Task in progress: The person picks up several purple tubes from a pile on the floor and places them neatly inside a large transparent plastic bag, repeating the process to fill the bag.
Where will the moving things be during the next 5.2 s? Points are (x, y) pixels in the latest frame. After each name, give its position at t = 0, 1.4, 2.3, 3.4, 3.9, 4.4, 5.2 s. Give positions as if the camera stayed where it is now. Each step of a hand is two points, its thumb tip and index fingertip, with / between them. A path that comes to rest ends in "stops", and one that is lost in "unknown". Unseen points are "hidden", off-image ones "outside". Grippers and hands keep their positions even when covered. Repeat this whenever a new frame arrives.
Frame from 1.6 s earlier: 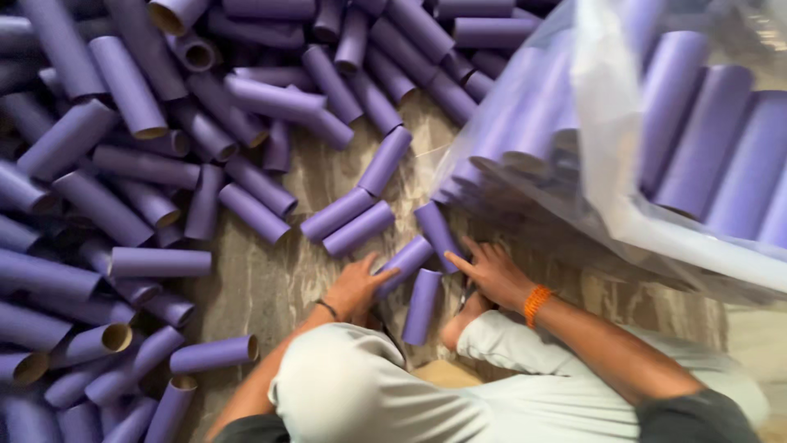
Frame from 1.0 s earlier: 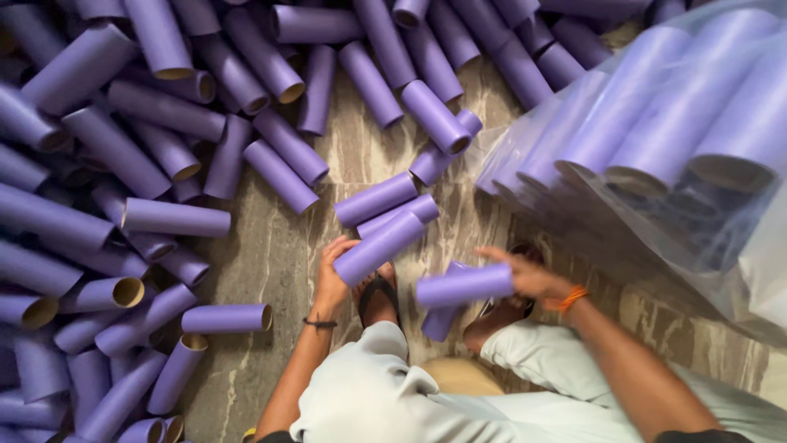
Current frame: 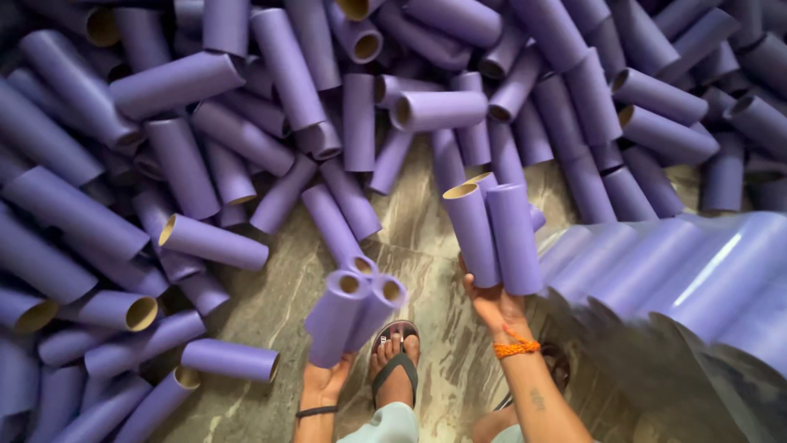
large transparent plastic bag: (676, 314) (676, 314) (676, 314) (676, 314) (676, 314) (726, 286) outside
bunch of purple tubes: (350, 310) (330, 294) (347, 293) outside outside stops
bunch of purple tubes: (496, 234) (452, 261) (478, 303) outside outside outside outside
left hand: (328, 330)/(334, 316) (310, 331)/(308, 317) (360, 322)/(373, 309) outside outside outside outside
right hand: (512, 257)/(487, 240) (482, 275)/(475, 259) (481, 336)/(460, 322) outside outside outside outside

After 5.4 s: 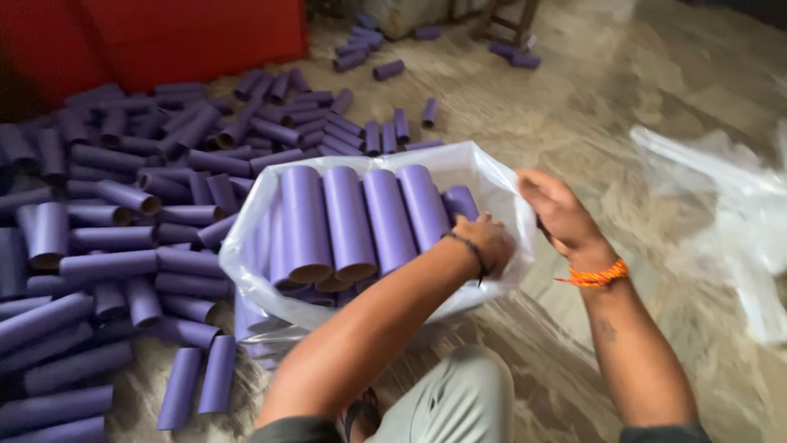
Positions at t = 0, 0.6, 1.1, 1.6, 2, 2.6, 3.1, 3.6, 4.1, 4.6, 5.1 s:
large transparent plastic bag: (375, 252) (389, 246) (375, 240) (390, 226) (396, 231) (308, 319) stops
bunch of purple tubes: hidden hidden hidden hidden hidden hidden (198, 413) outside outside (58, 433) outside
left hand: (501, 255)/(509, 244) (183, 220)/(189, 214) (166, 210)/(183, 197) (165, 206)/(174, 188) (134, 218)/(142, 193) outside outside outside outside outside outside
right hand: (523, 181)/(504, 179) (542, 161)/(540, 146) (417, 235)/(399, 202) (221, 316)/(202, 291) (224, 267)/(233, 254) outside/(190, 423) (224, 423)/(224, 430) outside outside (124, 425)/(126, 423) outside

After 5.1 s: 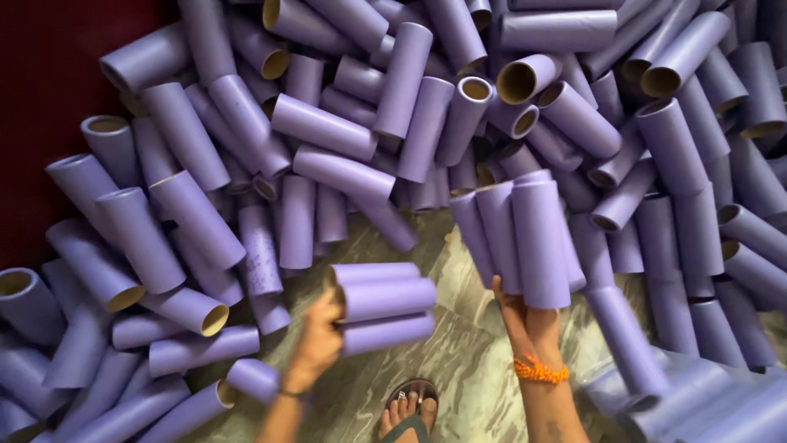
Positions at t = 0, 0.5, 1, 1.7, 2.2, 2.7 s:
bunch of purple tubes: (381, 308) (344, 165) (410, 180) (442, 318) hidden outside
bunch of purple tubes: (519, 236) (453, 105) (573, 275) outside hidden outside
left hand: (345, 319)/(358, 305) (315, 182)/(319, 161) (369, 173)/(381, 155) (430, 331)/(444, 321) outside outside
right hand: (528, 265)/(521, 251) (451, 150)/(472, 133) (617, 299)/(615, 270) outside outside outside

